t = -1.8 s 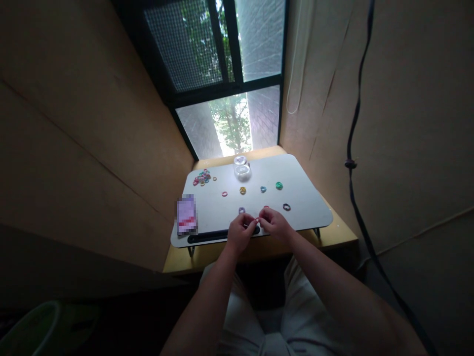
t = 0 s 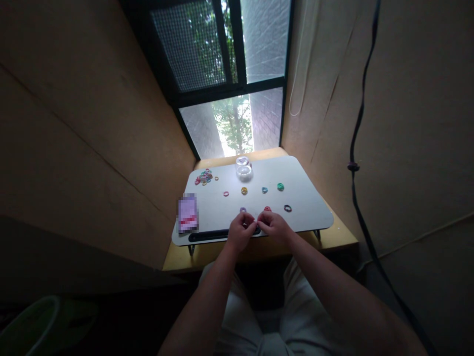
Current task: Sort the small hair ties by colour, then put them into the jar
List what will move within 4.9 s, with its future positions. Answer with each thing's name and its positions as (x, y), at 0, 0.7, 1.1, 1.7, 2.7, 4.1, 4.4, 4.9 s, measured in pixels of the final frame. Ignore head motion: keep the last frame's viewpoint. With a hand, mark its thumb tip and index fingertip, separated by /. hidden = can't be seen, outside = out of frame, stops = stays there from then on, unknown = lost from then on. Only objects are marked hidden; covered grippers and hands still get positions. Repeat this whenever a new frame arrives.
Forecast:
right hand: (258, 224)/(259, 226) (258, 220)/(262, 224) (259, 221)/(262, 224) (259, 222)/(261, 225) (258, 220)/(262, 223) (262, 218)/(261, 219) (259, 221)/(259, 223) (267, 221)/(271, 226)

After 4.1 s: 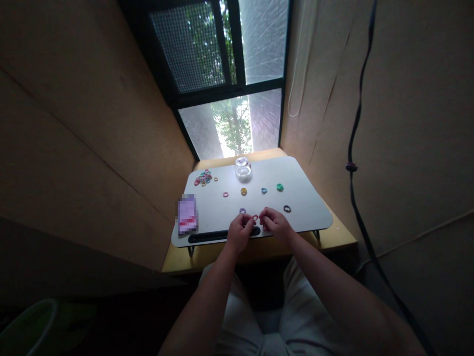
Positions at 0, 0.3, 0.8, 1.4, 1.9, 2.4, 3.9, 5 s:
small red hair tie: (256, 218) (256, 219) (256, 216) (266, 214) (268, 210) (268, 210) hidden hidden
small yellow hair tie: (216, 179) (216, 179) (216, 179) (216, 179) (216, 179) (216, 179) (215, 179) (251, 218)
left hand: (254, 219)/(253, 223) (255, 219)/(254, 222) (255, 217)/(254, 221) (265, 215)/(262, 217) (266, 205)/(264, 205) (256, 203)/(253, 205) (213, 180)/(216, 180) (251, 221)/(251, 217)
right hand: (262, 218)/(261, 219) (258, 221)/(259, 223) (267, 221)/(270, 226) (291, 196)/(291, 200) (292, 197)/(291, 199) (293, 196)/(293, 200) (251, 223)/(257, 228) (253, 218)/(256, 222)

